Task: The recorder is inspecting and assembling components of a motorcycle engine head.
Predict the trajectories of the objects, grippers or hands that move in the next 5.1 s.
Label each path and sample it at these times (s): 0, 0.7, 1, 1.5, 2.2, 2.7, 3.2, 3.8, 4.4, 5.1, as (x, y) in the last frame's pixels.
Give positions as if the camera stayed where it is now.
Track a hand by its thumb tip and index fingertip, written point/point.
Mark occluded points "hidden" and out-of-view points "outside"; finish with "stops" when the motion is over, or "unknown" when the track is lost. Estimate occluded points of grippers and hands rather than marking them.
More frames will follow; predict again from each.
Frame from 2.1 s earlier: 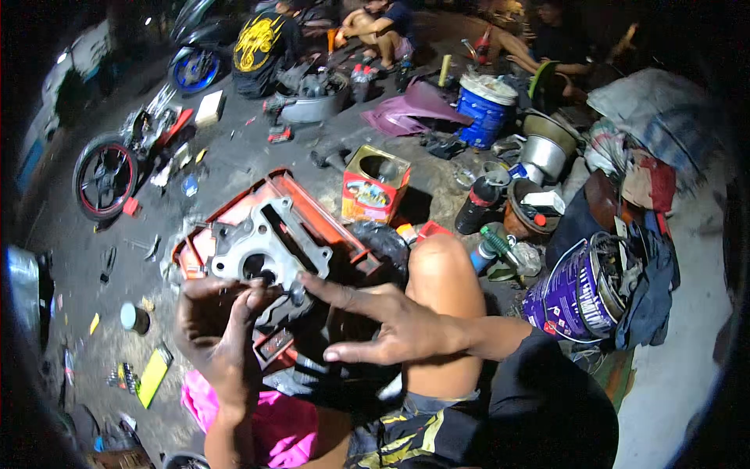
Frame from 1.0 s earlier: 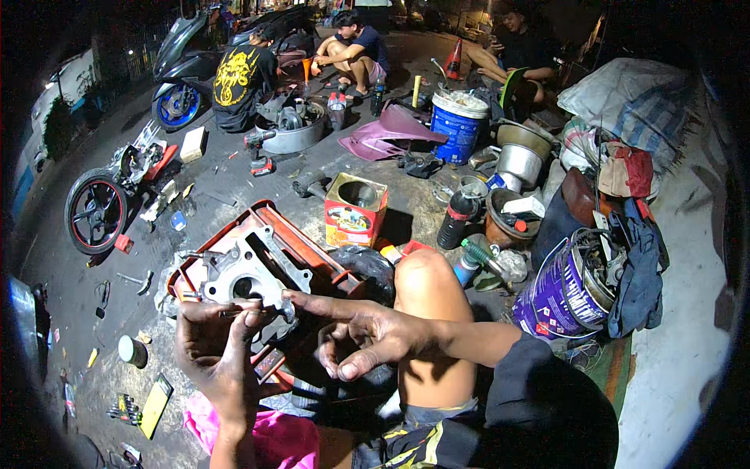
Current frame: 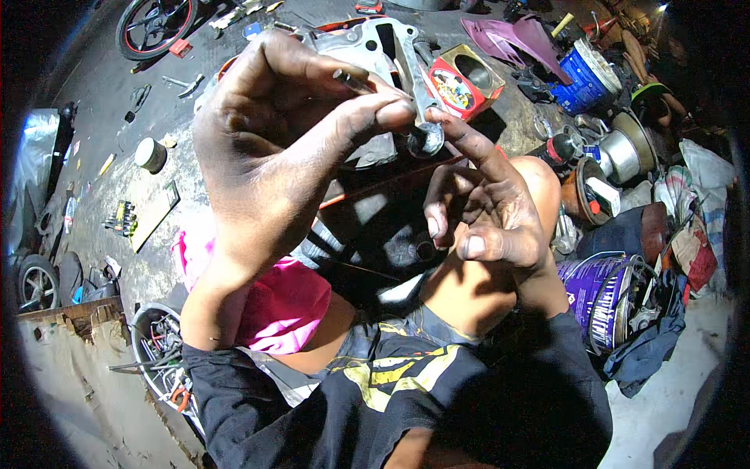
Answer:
metal engine valve: (416, 130) (417, 132) (417, 132) (420, 131) (414, 122) (444, 157) (444, 162) (440, 157) (326, 84) (288, 77)
left hand: (362, 93)/(344, 83) (343, 92)/(324, 80) (368, 102)/(339, 89) (365, 108)/(320, 88) (351, 123)/(335, 96) (349, 163)/(346, 132) (353, 167)/(356, 134) (346, 166)/(342, 130) (244, 104)/(221, 100) (244, 171)/(205, 135)
right hand: (462, 250)/(425, 119) (446, 248)/(426, 118) (443, 247)/(432, 124) (429, 247)/(428, 132) (460, 267)/(432, 125) (458, 266)/(438, 128) (442, 256)/(425, 144) (442, 249)/(428, 148) (321, 305)/(349, 302) (345, 291)/(348, 268)

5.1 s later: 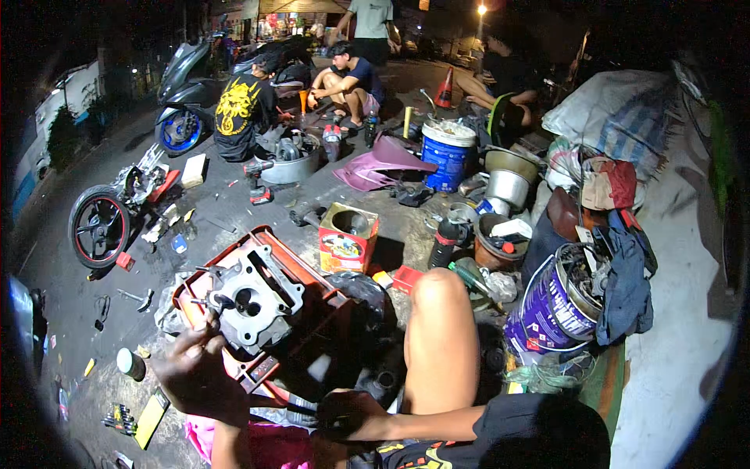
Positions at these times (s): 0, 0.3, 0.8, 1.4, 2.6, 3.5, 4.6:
metal engine valve: (218, 307) (279, 342) (277, 344) (293, 315) (252, 283) (247, 296) (251, 299)
left hand: (215, 359)/(190, 343) (277, 402)/(256, 382) (286, 372)/(272, 387) (296, 384)/(282, 383) (195, 353)/(175, 368) (257, 349)/(170, 313) (277, 343)/(233, 288)
right hand: (328, 430)/(322, 414) (320, 370)/(283, 367) (298, 351)/(275, 364) (307, 305)/(305, 320) (278, 310)/(279, 291) (273, 312)/(268, 295) (291, 324)/(279, 299)

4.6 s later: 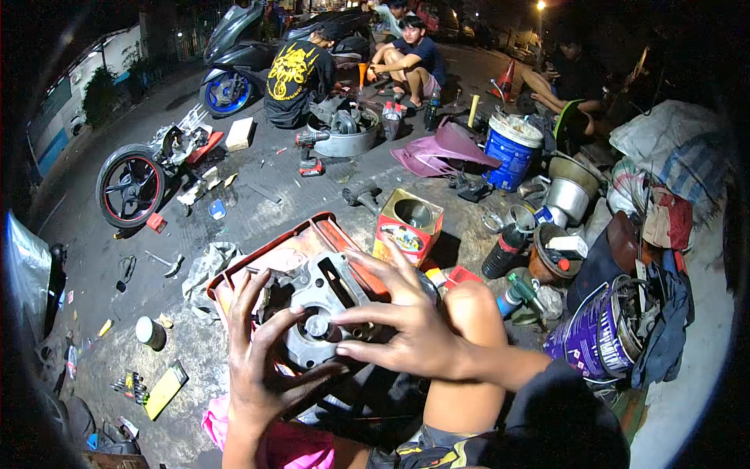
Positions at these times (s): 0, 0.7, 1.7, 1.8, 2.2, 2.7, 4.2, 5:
left hand: (338, 368)/(293, 309) (338, 364)/(300, 313) (339, 384)/(293, 305) (334, 377)/(285, 293) (333, 368)/(316, 325) (326, 372)/(293, 322) (321, 363)/(306, 318) (305, 363)/(306, 320)
right hand: (357, 348)/(348, 319) (443, 296)/(448, 299) (339, 459)/(337, 432) (337, 462)/(334, 434) (340, 461)/(340, 433) (335, 453)/(338, 446) (506, 326)/(484, 318) (377, 424)/(390, 427)

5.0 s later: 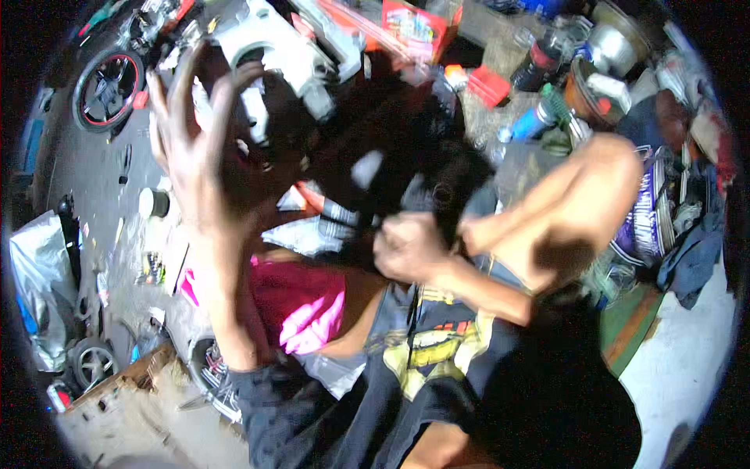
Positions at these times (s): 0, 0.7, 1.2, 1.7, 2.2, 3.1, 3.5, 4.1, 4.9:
silver engine cylinder head: (270, 70) (288, 46) (259, 15) (260, 10) (241, 19) (238, 13) (236, 13) (237, 17) (246, 8)
long thin metal rod tool: hidden hidden hidden (455, 66) (319, 3) (434, 83) (410, 72) (392, 87) (414, 43)
left hand: (274, 146)/(259, 70) (276, 113)/(267, 60) (259, 26)/(215, 8) outside/(195, 20) outside/(207, 17) outside/(202, 4) outside/(209, 8) outside/(200, 19) outside/(201, 15)
right hand: (388, 241)/(404, 247) (353, 242)/(353, 233) (342, 255)/(341, 243) (451, 143)/(447, 117) outside (273, 29)/(273, 13) (262, 26)/(272, 15) (259, 15)/(271, 21) (287, 17)/(292, 7)

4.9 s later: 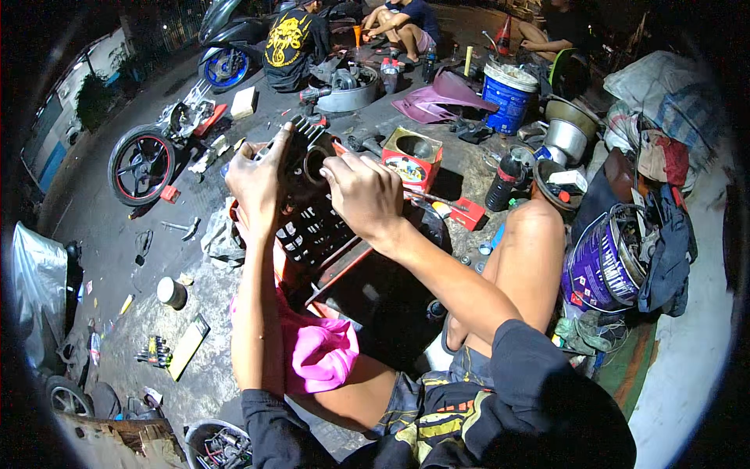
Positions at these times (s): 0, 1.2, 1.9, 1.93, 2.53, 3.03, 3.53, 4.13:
long thin metal rod tool: (401, 191) (382, 196) (386, 204) (386, 203) (382, 208) (378, 214) (382, 208) hidden
left hand: (285, 130)/(270, 153) (287, 135)/(271, 151) (279, 143)/(263, 159) (279, 144)/(262, 159) (275, 148)/(264, 160) (275, 150)/(261, 159) (276, 149)/(263, 157) (271, 152)/(263, 158)
right hand: (329, 171)/(332, 166) (352, 188)/(359, 183) (351, 193)/(361, 189) (352, 193)/(362, 188) (353, 200)/(362, 196) (348, 199)/(358, 200) (354, 198)/(364, 190) (286, 205)/(303, 118)

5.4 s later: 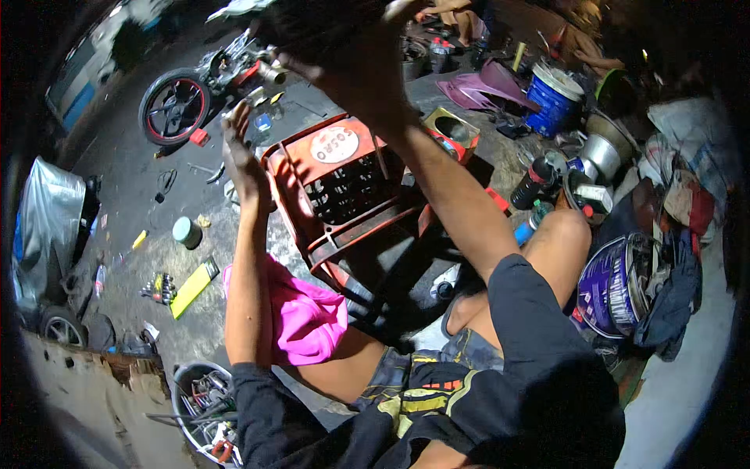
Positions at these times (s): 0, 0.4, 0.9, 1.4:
metal engine valve: hidden hidden (352, 162) (352, 178)
silver engine cylinder head: (311, 29) (322, 125) (349, 160) (353, 172)
left hand: (226, 124)/(246, 103) (266, 140)/(294, 126) (346, 194)/(312, 154) (330, 177)/(306, 141)
right hand: (313, 50)/outside (323, 175)/(368, 115) (352, 215)/(403, 143) (365, 230)/(395, 158)

